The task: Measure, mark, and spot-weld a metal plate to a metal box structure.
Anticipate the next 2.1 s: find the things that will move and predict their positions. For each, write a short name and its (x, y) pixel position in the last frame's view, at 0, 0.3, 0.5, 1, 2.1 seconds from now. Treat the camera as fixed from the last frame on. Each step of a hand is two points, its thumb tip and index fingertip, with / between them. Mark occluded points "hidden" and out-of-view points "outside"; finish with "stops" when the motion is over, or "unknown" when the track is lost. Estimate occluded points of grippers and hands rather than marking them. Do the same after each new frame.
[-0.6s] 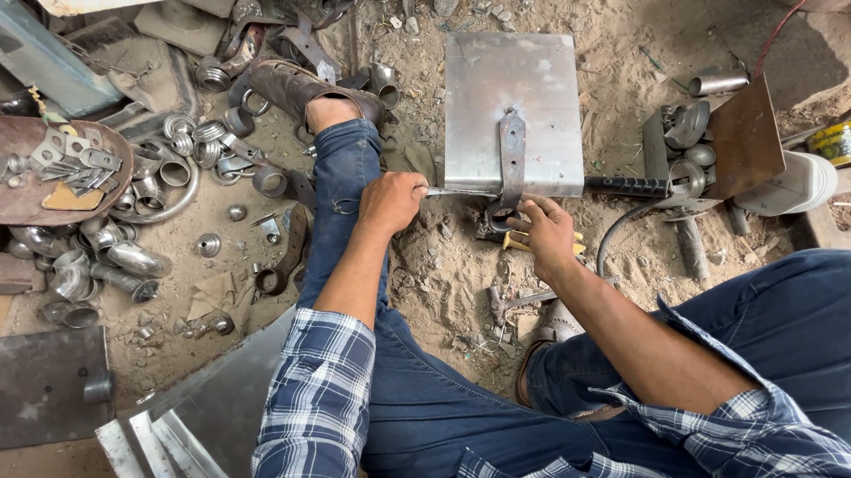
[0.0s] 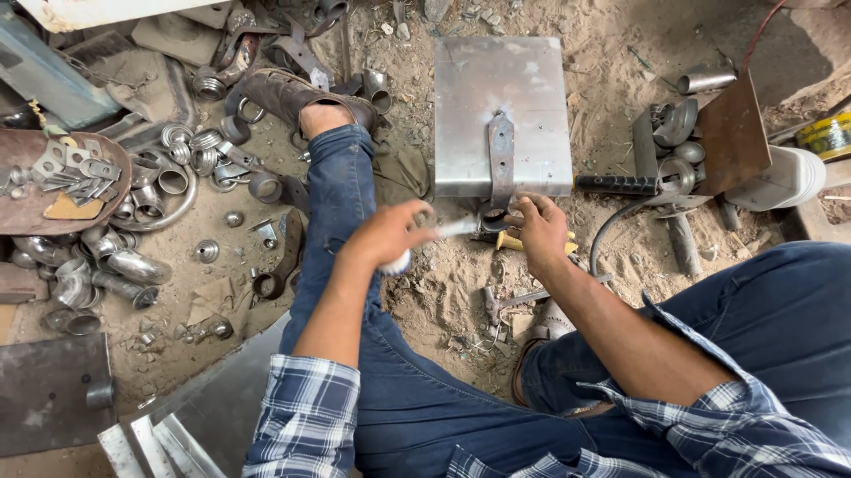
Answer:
blue and silver tape measure: (395, 262) (419, 315) (428, 319) (432, 351) (432, 351)
sheet metal box with hinge strap: (501, 116) (501, 116) (501, 116) (492, 121) (486, 130)
left hand: (431, 227)/(428, 214) (460, 301)/(455, 272) (461, 294)/(451, 276) (453, 194)/(422, 186) (457, 201)/(454, 204)
right hand: (522, 200)/(517, 196) (526, 206)/(520, 202) (535, 212)/(528, 212) (509, 228)/(512, 225) (481, 233)/(497, 228)

